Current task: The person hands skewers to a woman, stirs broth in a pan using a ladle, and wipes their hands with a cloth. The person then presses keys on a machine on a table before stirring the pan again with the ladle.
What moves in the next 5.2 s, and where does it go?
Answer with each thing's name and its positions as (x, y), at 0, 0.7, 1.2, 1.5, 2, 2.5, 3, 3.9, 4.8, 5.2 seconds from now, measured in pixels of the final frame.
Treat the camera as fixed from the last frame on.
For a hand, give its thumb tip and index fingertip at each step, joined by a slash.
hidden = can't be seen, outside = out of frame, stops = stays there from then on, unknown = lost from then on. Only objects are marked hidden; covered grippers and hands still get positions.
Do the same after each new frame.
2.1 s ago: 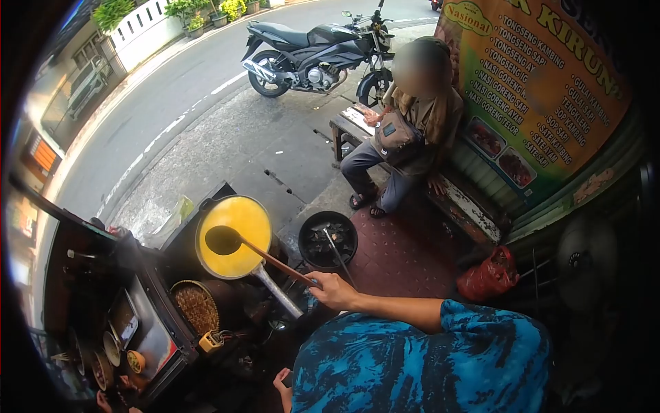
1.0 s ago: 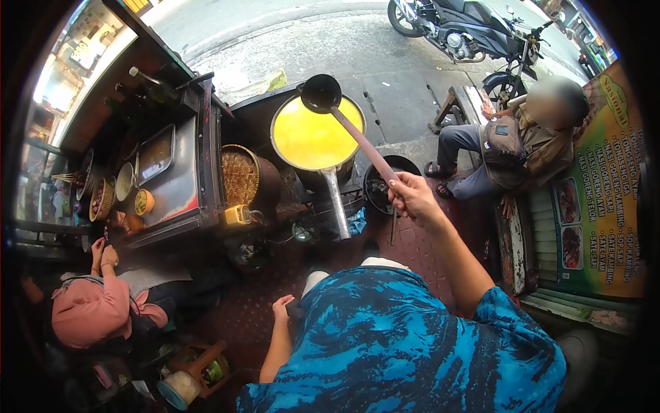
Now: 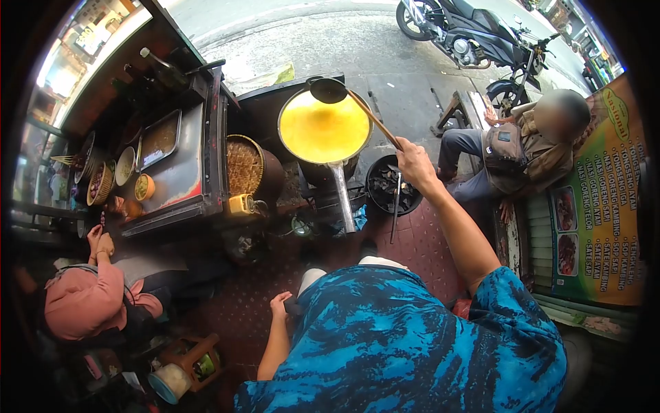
black ladle with wooden handle: (366, 110) (350, 136) (355, 120) (356, 113) (359, 109) (360, 119) (360, 127) (349, 158) (354, 122) (356, 117)
right hand: (399, 150)/(398, 141) (386, 162)/(381, 164) (393, 156)/(388, 152) (396, 156)/(393, 146) (397, 149)/(392, 138) (395, 155)/(391, 146) (390, 163)/(388, 154) (379, 171)/(375, 173) (391, 152)/(387, 152) (392, 157)/(387, 152)

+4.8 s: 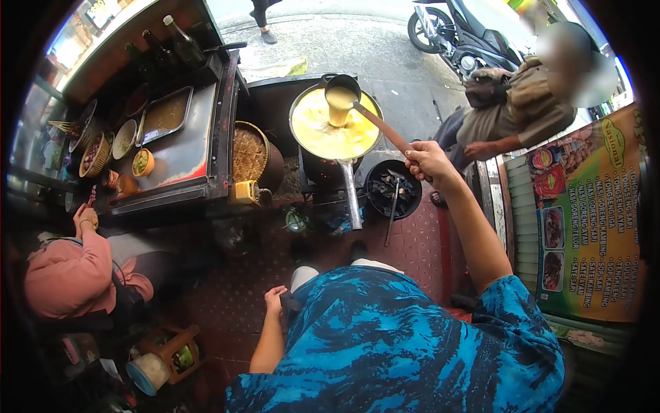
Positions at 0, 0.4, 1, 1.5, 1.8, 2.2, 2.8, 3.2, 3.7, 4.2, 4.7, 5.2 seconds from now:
black ladle with wooden handle: (375, 121) (376, 116) (367, 122) (354, 132) (344, 134) (351, 138) (384, 133) (399, 131) (396, 129) (372, 124) (331, 131) (332, 133)
left hand: (286, 288)/(284, 285) (286, 289)/(284, 285) (284, 283)/(282, 280) (275, 275)/(275, 275) (267, 269)/(269, 275) (263, 270)/(263, 273) (279, 272)/(280, 272) (285, 279)/(284, 278) (294, 282)/(293, 282) (288, 284)/(286, 284) (227, 244)/(211, 243) (112, 214)/(109, 208)
right hand: (407, 154)/(402, 154) (407, 159)/(402, 154) (399, 182)/(399, 165) (386, 200)/(389, 182) (377, 209)/(380, 192) (374, 212)/(379, 196) (398, 199)/(401, 184) (412, 193)/(410, 180) (413, 189)/(412, 174) (399, 188)/(396, 174) (371, 184)/(370, 173) (359, 181)/(372, 184)

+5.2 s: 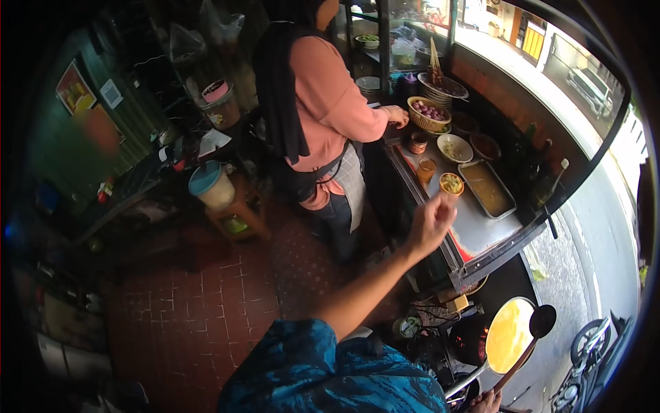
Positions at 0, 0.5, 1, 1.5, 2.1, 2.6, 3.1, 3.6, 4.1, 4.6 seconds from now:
black ladle with wooden handle: (522, 359) (521, 358) (523, 360) (524, 344) (462, 298) (432, 312) hidden hidden hidden hidden
left hand: (452, 209)/(453, 201) (356, 224)/(356, 219) (304, 208)/(292, 194) (360, 291)/(358, 290) (321, 320)/(321, 315) (275, 359)/(272, 361) (234, 331)/(233, 332) (206, 316)/(205, 313) (179, 272)/(180, 274) (164, 186)/(163, 183)
right hand: (485, 386)/(482, 394) (493, 391)/(494, 389) (497, 391)/(502, 387) (490, 382)/(493, 378) (450, 327)/(454, 322) (412, 351)/(414, 354) (363, 331)/(362, 330) (302, 315)/(304, 313) (251, 230)/(251, 231) (256, 255)/(261, 255)

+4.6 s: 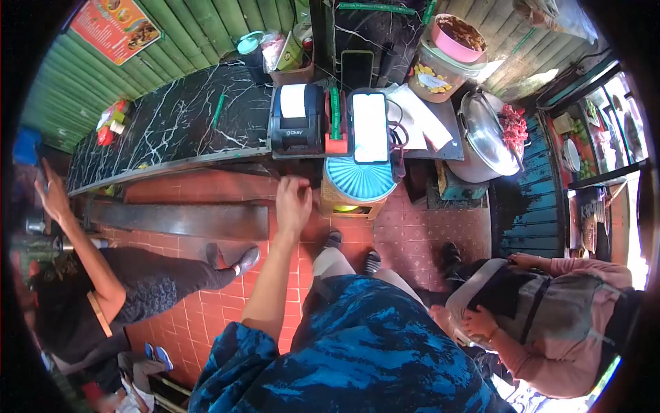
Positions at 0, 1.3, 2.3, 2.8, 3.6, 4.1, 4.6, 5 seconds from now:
left hand: (308, 192)/(304, 184) (309, 153)/(302, 124) (310, 154)/(302, 125) (310, 155)/(303, 124) (310, 156)/(303, 125) (311, 158)/(304, 124) (322, 150)/(318, 137) (446, 274)/(443, 269)
right hand: (431, 307)/(432, 303) (410, 305)/(413, 301) (413, 301)/(416, 297) (411, 303)/(415, 298) (411, 304)/(414, 299) (410, 305)/(413, 301) (397, 332)/(399, 331) (383, 366)/(386, 363)

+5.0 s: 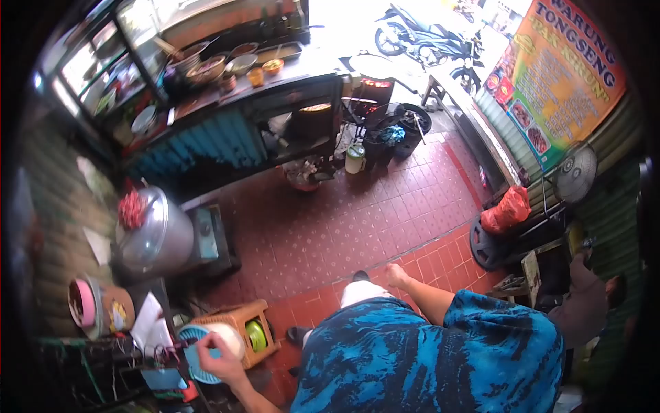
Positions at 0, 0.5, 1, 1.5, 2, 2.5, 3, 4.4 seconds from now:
black ladle with wooden handle: hidden (356, 96) (356, 96) (356, 96) (356, 96) (341, 90) (345, 86) (405, 50)
round woven bamboo tray: (316, 107) (316, 107) (316, 107) (316, 107) (316, 107) (316, 107) (316, 107) (340, 54)
left hand: (214, 336)/(213, 338) (391, 260)/(390, 257) (419, 117)/(421, 121) (422, 72)/(421, 77) (435, 62)/(434, 64) (374, 117)/(372, 119) (319, 128)/(323, 131) (369, 82)/(381, 88)
right hand: (386, 277)/(383, 272) (438, 246)/(435, 243) (452, 215)/(450, 214) (453, 173)/(452, 173) (437, 80)/(436, 81) (365, 86)/(365, 89) (358, 80)/(358, 84) (426, 56)/(426, 58)

